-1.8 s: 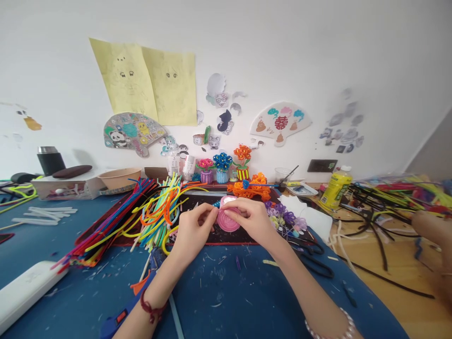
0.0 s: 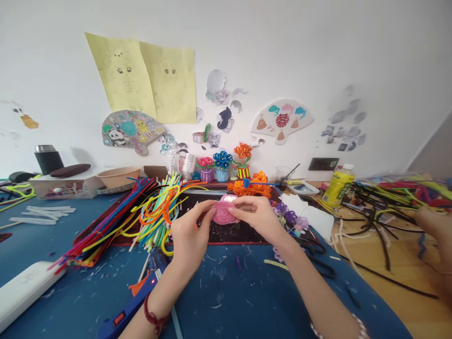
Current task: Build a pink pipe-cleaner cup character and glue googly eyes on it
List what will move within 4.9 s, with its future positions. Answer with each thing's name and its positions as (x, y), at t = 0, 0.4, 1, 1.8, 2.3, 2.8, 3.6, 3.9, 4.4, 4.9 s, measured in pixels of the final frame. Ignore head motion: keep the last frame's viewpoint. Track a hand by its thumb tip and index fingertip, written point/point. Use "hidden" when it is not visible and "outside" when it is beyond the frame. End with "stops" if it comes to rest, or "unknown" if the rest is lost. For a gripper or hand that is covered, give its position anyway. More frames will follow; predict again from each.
left hand: (214, 211)/(218, 206) (213, 210)/(216, 206) (220, 216)/(226, 212) (217, 221)/(229, 216) (217, 220)/(228, 215) (215, 219)/(227, 214) (217, 213)/(220, 210) (217, 214)/(220, 209) (217, 218)/(225, 211) (216, 218)/(228, 211)

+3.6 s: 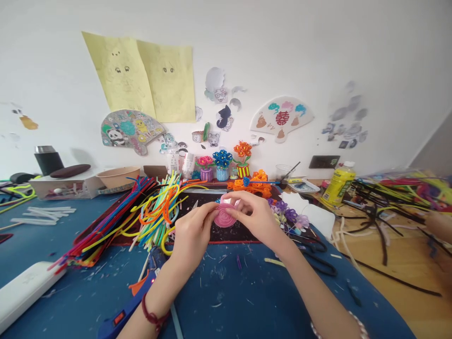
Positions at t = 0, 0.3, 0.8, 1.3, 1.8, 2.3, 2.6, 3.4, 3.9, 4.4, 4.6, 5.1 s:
right hand: (225, 209)/(223, 201) (225, 210)/(222, 208) (229, 208)/(229, 211) (231, 209)/(226, 214) (234, 203)/(229, 204) (230, 206)/(225, 191) (235, 198)/(237, 190) (225, 210)/(224, 206) (226, 210)/(224, 206) (229, 210)/(229, 209) (232, 209)/(231, 211) (230, 209)/(233, 215)

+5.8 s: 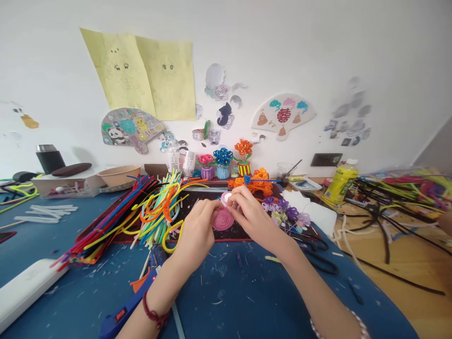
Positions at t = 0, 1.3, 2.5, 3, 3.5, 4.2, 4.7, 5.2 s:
pink coiled pipe-cleaner disc: (222, 218) (224, 215) (223, 212) (224, 212) (232, 198) (231, 194) (229, 195) (223, 223)
pink pipe-cleaner cup: (228, 201) (228, 201) (228, 201) (228, 201) (233, 205) (234, 197) (233, 195) (225, 225)
left hand: (214, 213)/(223, 212) (212, 209)/(220, 207) (213, 208)/(217, 207) (213, 209)/(215, 202) (223, 191)/(224, 186) (222, 209)/(233, 194) (220, 196)/(227, 187) (221, 217)/(218, 204)
right hand: (230, 207)/(229, 212) (221, 217)/(223, 224) (232, 205)/(223, 204) (239, 195)/(233, 190) (227, 213)/(236, 184) (228, 206)/(236, 178) (225, 206)/(228, 186) (222, 242)/(223, 208)

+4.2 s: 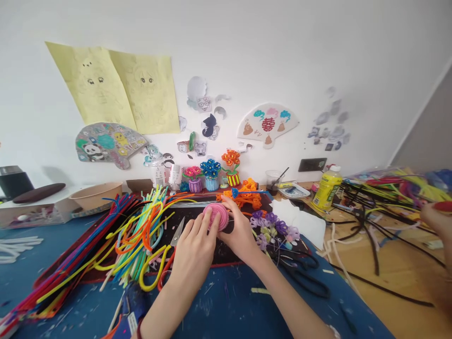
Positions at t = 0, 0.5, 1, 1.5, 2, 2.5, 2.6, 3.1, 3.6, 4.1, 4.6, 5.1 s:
pink coiled pipe-cleaner disc: (217, 217) (212, 223) (205, 257) (202, 307) (203, 304) (206, 306) (207, 306) (208, 308) (206, 309) (206, 307) (205, 314) (212, 315)
pink pipe-cleaner cup: (218, 224) (212, 230) (203, 270) (201, 335) (202, 323) (203, 328) (204, 328) (208, 326) (207, 322) (205, 319) (203, 329) (212, 332)
left hand: (207, 236)/(218, 216) (201, 226)/(210, 213) (203, 250)/(201, 231) (199, 338)/(210, 304) outside/(210, 304) (197, 328)/(212, 289) (205, 328)/(217, 288) (202, 335)/(222, 296) outside/(221, 299) outside/(221, 298) outside/(214, 300) outside/(221, 313)
right hand: (214, 230)/(222, 198) (209, 234)/(211, 211) (203, 284)/(203, 242) (213, 336)/(214, 285) (220, 332)/(207, 306) (221, 328)/(218, 291) (223, 331)/(222, 293) outside/(204, 280) outside/(198, 291) (195, 338)/(200, 288) outside/(201, 292) outside/(208, 290)

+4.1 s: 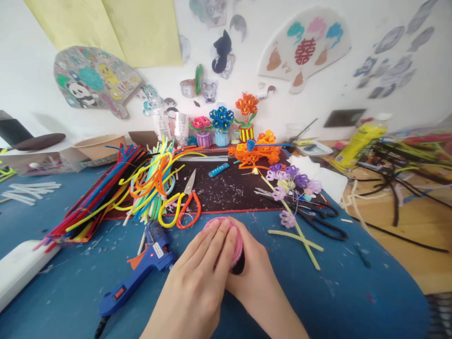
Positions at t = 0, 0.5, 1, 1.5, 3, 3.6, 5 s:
pink coiled pipe-cleaner disc: (223, 242) (223, 247) (232, 249) (229, 244) (249, 258) (254, 253) (244, 253)
pink pipe-cleaner cup: (225, 251) (225, 257) (233, 259) (232, 253) (249, 255) (254, 252) (244, 253)
left hand: (215, 267)/(238, 236) (215, 271)/(234, 237) (231, 271)/(242, 248) (233, 270)/(247, 241) (239, 241)/(236, 219) (251, 244)/(242, 218) (251, 242)/(240, 216)
right hand: (213, 264)/(216, 227) (206, 274)/(217, 230) (214, 268)/(225, 228) (227, 263)/(230, 221) (258, 240)/(245, 227) (264, 233)/(248, 227) (254, 237)/(242, 215)

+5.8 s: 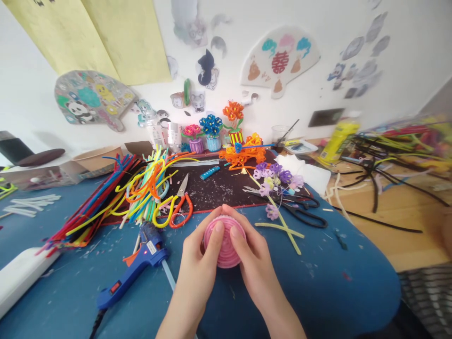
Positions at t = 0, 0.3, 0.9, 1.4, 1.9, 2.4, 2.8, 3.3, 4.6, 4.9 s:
pink coiled pipe-cleaner disc: (225, 242) (228, 238) (215, 232) (209, 235) (208, 245) (209, 253) (206, 262) (208, 261) (176, 227) (149, 229)
pink pipe-cleaner cup: (225, 241) (228, 237) (217, 231) (219, 231) (219, 235) (220, 237) (218, 240) (218, 239) (199, 252) (216, 218)
white tissue wad: hidden hidden hidden hidden hidden hidden (215, 252) (213, 248) (189, 236) (171, 239)
left hand: (224, 222)/(223, 209) (224, 220)/(227, 210) (213, 213)/(216, 206) (210, 229)/(211, 210) (214, 241)/(205, 232) (209, 244)/(212, 239) (204, 249)/(206, 261) (205, 244)/(195, 248) (172, 215)/(166, 217) (157, 217)/(151, 215)
right hand: (231, 227)/(224, 210) (234, 220)/(224, 215) (230, 214)/(216, 208) (231, 217)/(227, 208) (232, 221)/(227, 214) (232, 220)/(226, 218) (231, 221)/(224, 219) (231, 221)/(225, 220) (194, 272)/(198, 228) (226, 214)/(224, 201)

